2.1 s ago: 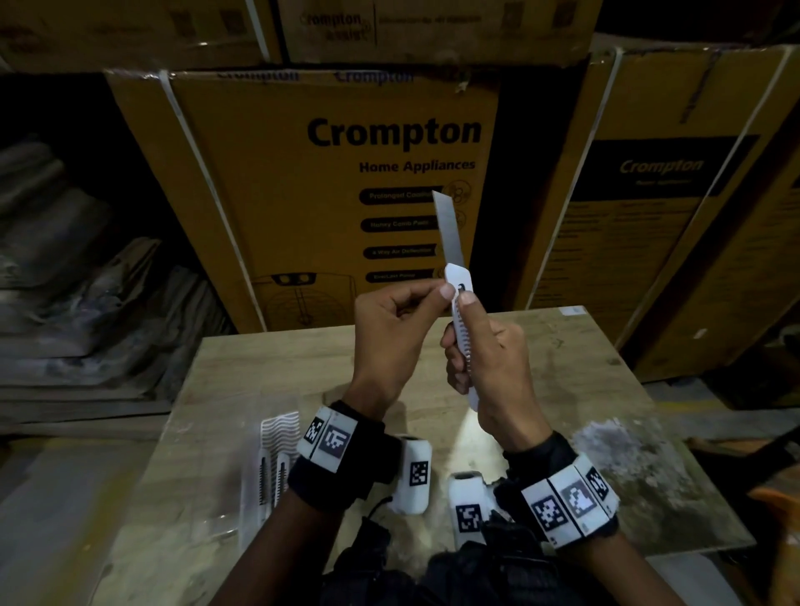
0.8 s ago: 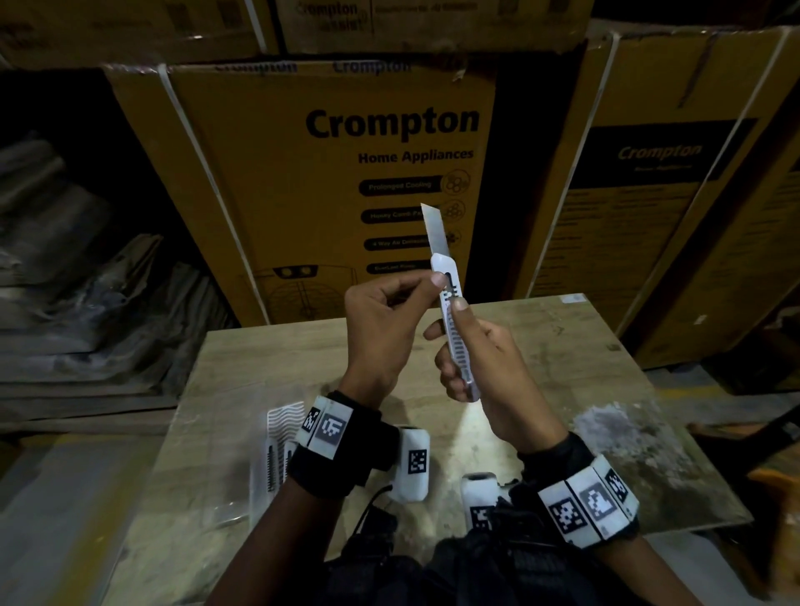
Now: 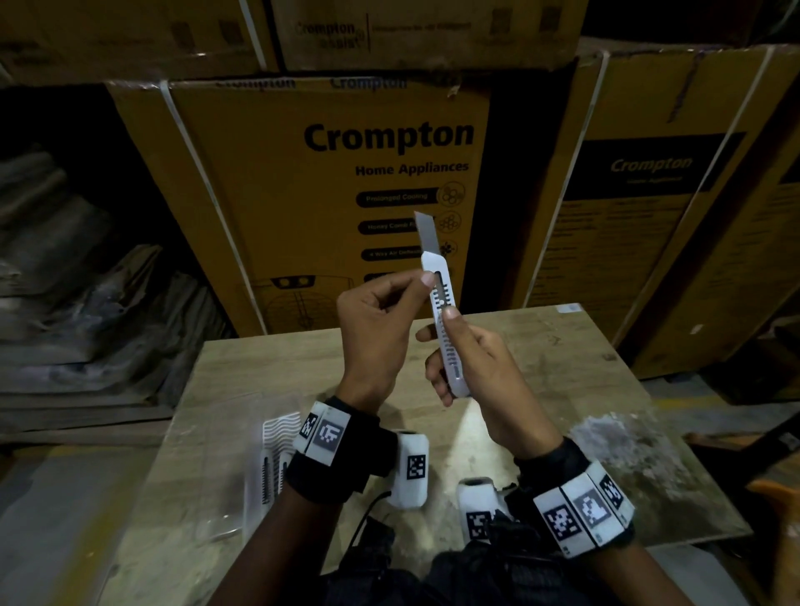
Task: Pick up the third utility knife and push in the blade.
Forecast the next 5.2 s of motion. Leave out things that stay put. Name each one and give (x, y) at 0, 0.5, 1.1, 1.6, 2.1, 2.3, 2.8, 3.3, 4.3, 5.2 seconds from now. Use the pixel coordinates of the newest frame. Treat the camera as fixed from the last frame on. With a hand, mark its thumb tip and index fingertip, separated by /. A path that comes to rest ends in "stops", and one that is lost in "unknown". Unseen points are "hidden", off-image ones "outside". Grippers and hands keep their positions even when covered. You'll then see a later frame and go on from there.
white utility knife: (446, 321) (452, 319) (440, 309) (444, 307) (439, 302) (443, 300) (438, 303) (440, 306) (429, 329) (436, 350)
left hand: (424, 279)/(427, 271) (432, 285)/(440, 283) (421, 279)/(427, 272) (427, 287)/(432, 279) (419, 282)/(424, 272) (423, 283)/(428, 273) (419, 281)/(423, 269) (423, 282)/(427, 272) (414, 298)/(417, 293) (427, 313)/(431, 317)
right hand: (450, 307)/(421, 341) (457, 305)/(443, 356) (447, 312)/(419, 329) (450, 314)/(427, 326) (447, 316)/(425, 341) (454, 315)/(437, 345) (447, 323)/(422, 336) (447, 329)/(430, 345) (442, 357)/(411, 348) (450, 390)/(441, 383)

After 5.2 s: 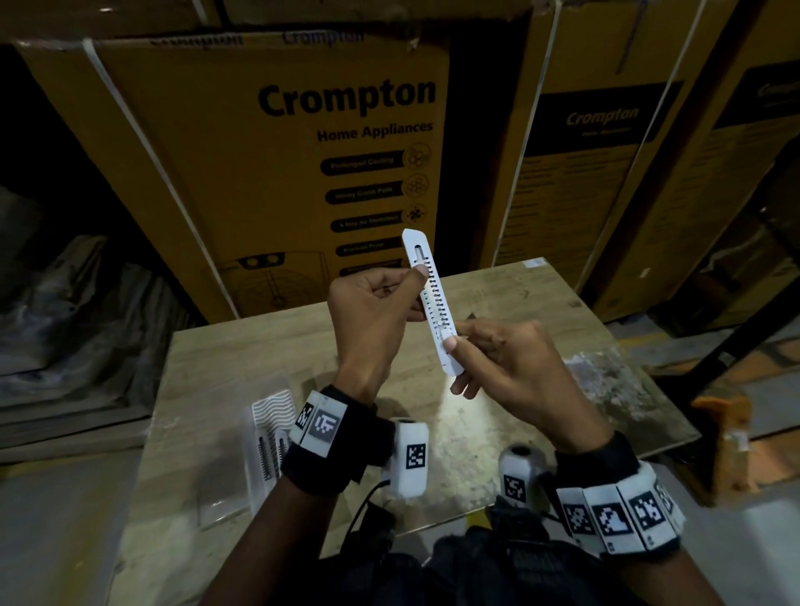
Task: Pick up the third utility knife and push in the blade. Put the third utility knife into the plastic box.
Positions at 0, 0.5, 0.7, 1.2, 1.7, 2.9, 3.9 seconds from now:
white utility knife: (432, 302) (432, 307) (428, 310) (435, 311) (413, 328) (299, 460) (297, 461)
left hand: (420, 267)/(424, 272) (419, 271)/(421, 278) (417, 272)/(419, 281) (427, 273)/(433, 285) (394, 315)/(409, 318) (254, 491)/(255, 475) (412, 421)/(409, 407)
right hand: (451, 337)/(441, 333) (449, 332)/(447, 344) (444, 334)/(443, 344) (449, 336)/(448, 340) (439, 341)/(438, 351) (293, 469)/(307, 464) (488, 417)/(491, 414)

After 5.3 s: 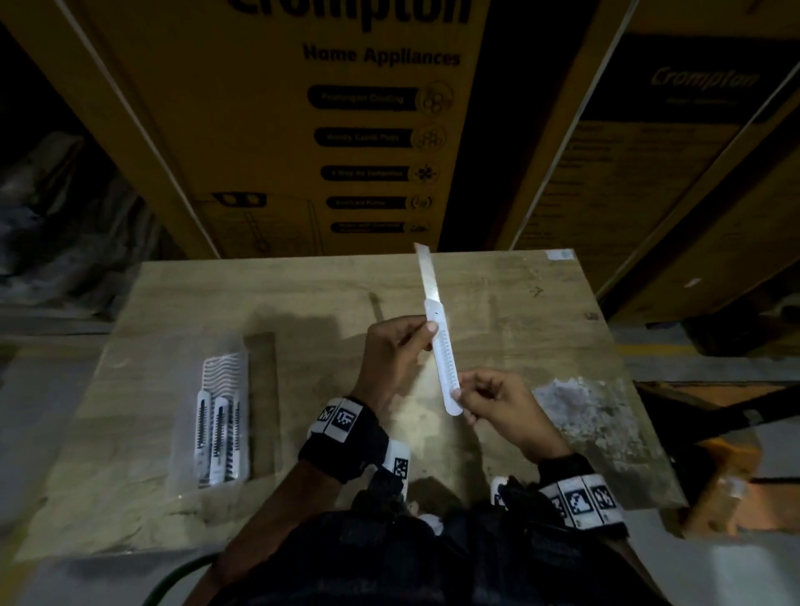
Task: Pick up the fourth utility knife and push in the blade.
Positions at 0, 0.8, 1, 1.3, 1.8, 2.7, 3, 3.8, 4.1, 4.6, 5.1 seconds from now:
white utility knife: (441, 346) (289, 284) (292, 278) (325, 277) (369, 264) (381, 241) (376, 250) (403, 250) (401, 250) (411, 257) (388, 257)
left hand: (431, 328)/(441, 328) (249, 259)/(260, 258) (233, 246)/(246, 238) (277, 240)/(288, 231) (333, 221)/(342, 211) (350, 197)/(361, 184) (341, 200)/(350, 187) (362, 209)/(373, 195) (369, 202)/(378, 192) (382, 217)/(390, 211) (359, 213)/(368, 207)
right hand: (458, 393)/(451, 389) (280, 298)/(287, 316) (280, 287)/(279, 295) (306, 243)/(295, 296) (363, 223)/(343, 280) (380, 204)/(361, 258) (375, 216)/(348, 259) (401, 234)/(376, 286) (397, 230)/(360, 261) (414, 242)/(387, 303) (389, 248)/(353, 285)

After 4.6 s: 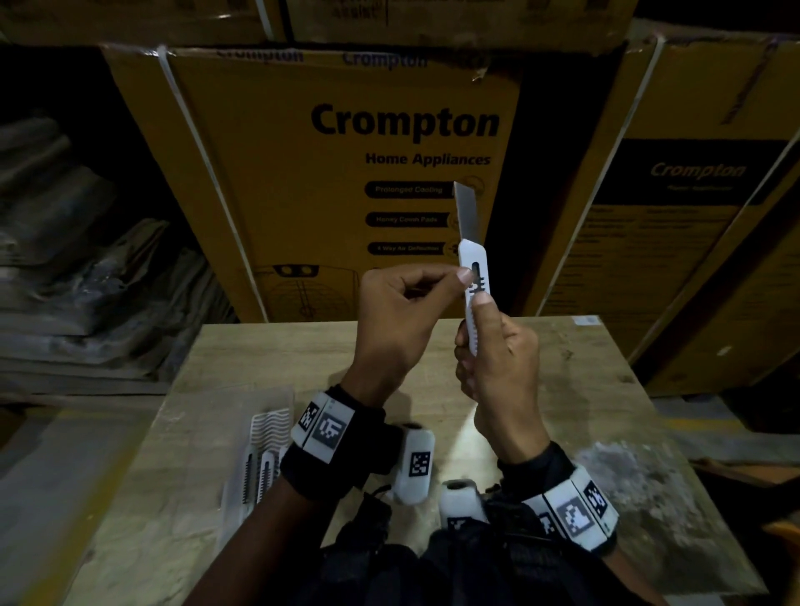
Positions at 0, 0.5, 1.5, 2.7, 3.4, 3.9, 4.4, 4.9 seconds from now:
white utility knife: (475, 307) (456, 307) (438, 307) (455, 296) (459, 301) (436, 308) (410, 322) (392, 339)
left hand: (456, 274)/(461, 270) (438, 271)/(447, 267) (417, 268)/(424, 262) (438, 270)/(445, 261) (437, 274)/(443, 264) (417, 270)/(422, 260) (395, 291)/(399, 281) (374, 301)/(384, 293)
right hand: (482, 293)/(460, 343) (463, 297)/(429, 329) (446, 307)/(413, 328) (463, 306)/(432, 336) (469, 314)/(442, 348) (441, 327)/(411, 344) (423, 349)/(395, 374) (395, 363)/(367, 375)

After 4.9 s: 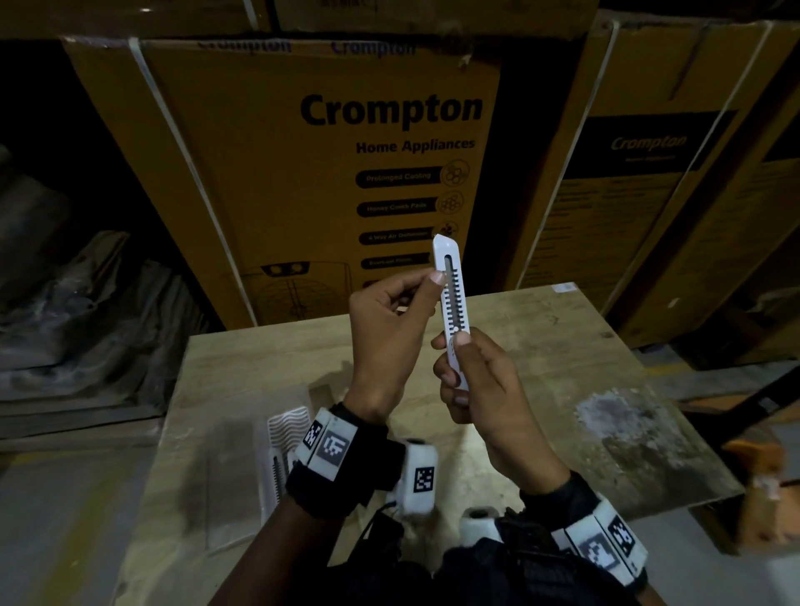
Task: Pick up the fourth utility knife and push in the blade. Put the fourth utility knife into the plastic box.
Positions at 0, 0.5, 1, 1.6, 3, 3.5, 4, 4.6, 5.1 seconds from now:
white utility knife: (454, 310) (462, 309) (496, 291) (504, 269) (517, 289) (529, 312) (491, 322) (336, 459) (312, 484)
left hand: (433, 276)/(440, 268) (441, 279)/(448, 275) (480, 256)/(489, 249) (494, 224)/(499, 225) (510, 246)/(522, 259) (529, 279)/(533, 282) (488, 310)/(497, 309) (251, 504)/(248, 499) (267, 526)/(259, 508)
right hand: (460, 331)/(433, 346) (462, 336)/(441, 349) (494, 320)/(471, 303) (529, 299)/(518, 269) (559, 309)/(559, 289) (565, 329)/(553, 307) (509, 347)/(513, 334) (334, 471)/(338, 473) (300, 500)/(313, 501)

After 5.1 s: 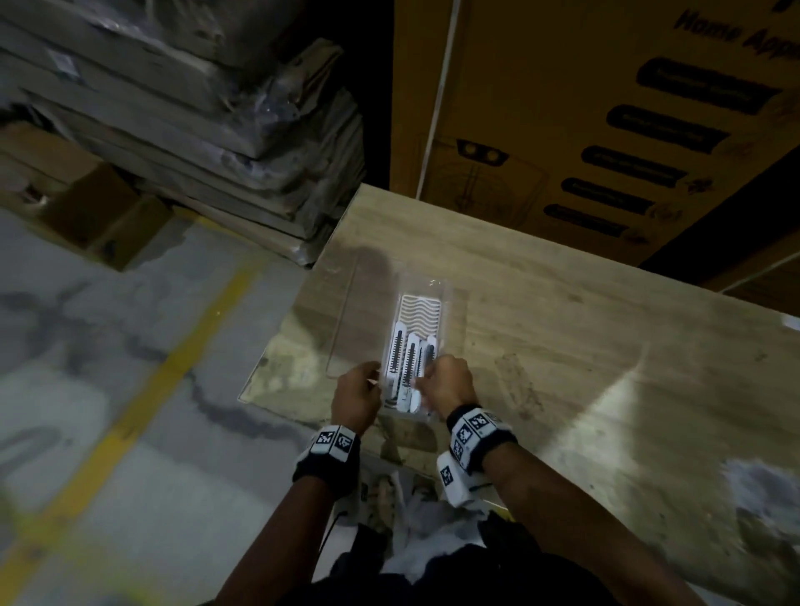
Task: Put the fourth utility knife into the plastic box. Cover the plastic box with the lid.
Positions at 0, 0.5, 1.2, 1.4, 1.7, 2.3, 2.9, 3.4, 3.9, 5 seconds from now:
white utility knife: (421, 370) (448, 383) (479, 383) stops
white utility knife: (424, 372) (458, 386) (490, 387) stops
clear plastic box: (414, 346) (448, 358) (480, 361) stops
clear plastic lid: (362, 315) (362, 315) (373, 315) (376, 318) (428, 300) (493, 337) (485, 354) stops
left hand: (380, 385)/(376, 366) (407, 387)/(415, 376) (393, 396)/(363, 373) (398, 399)/(388, 378) (433, 335)/(435, 336) (449, 351)/(448, 376) (446, 395)/(428, 418) (447, 396)/(438, 400) (471, 323)/(468, 302) (474, 343)/(469, 318)
right hand: (413, 381)/(424, 389) (465, 382)/(467, 390) (517, 378)/(514, 388) (530, 374)/(528, 369) (518, 368)/(507, 366) (523, 350)/(531, 340) (486, 416)/(504, 377) (484, 426)/(490, 411) (510, 340)/(521, 323) (505, 369)/(518, 340)

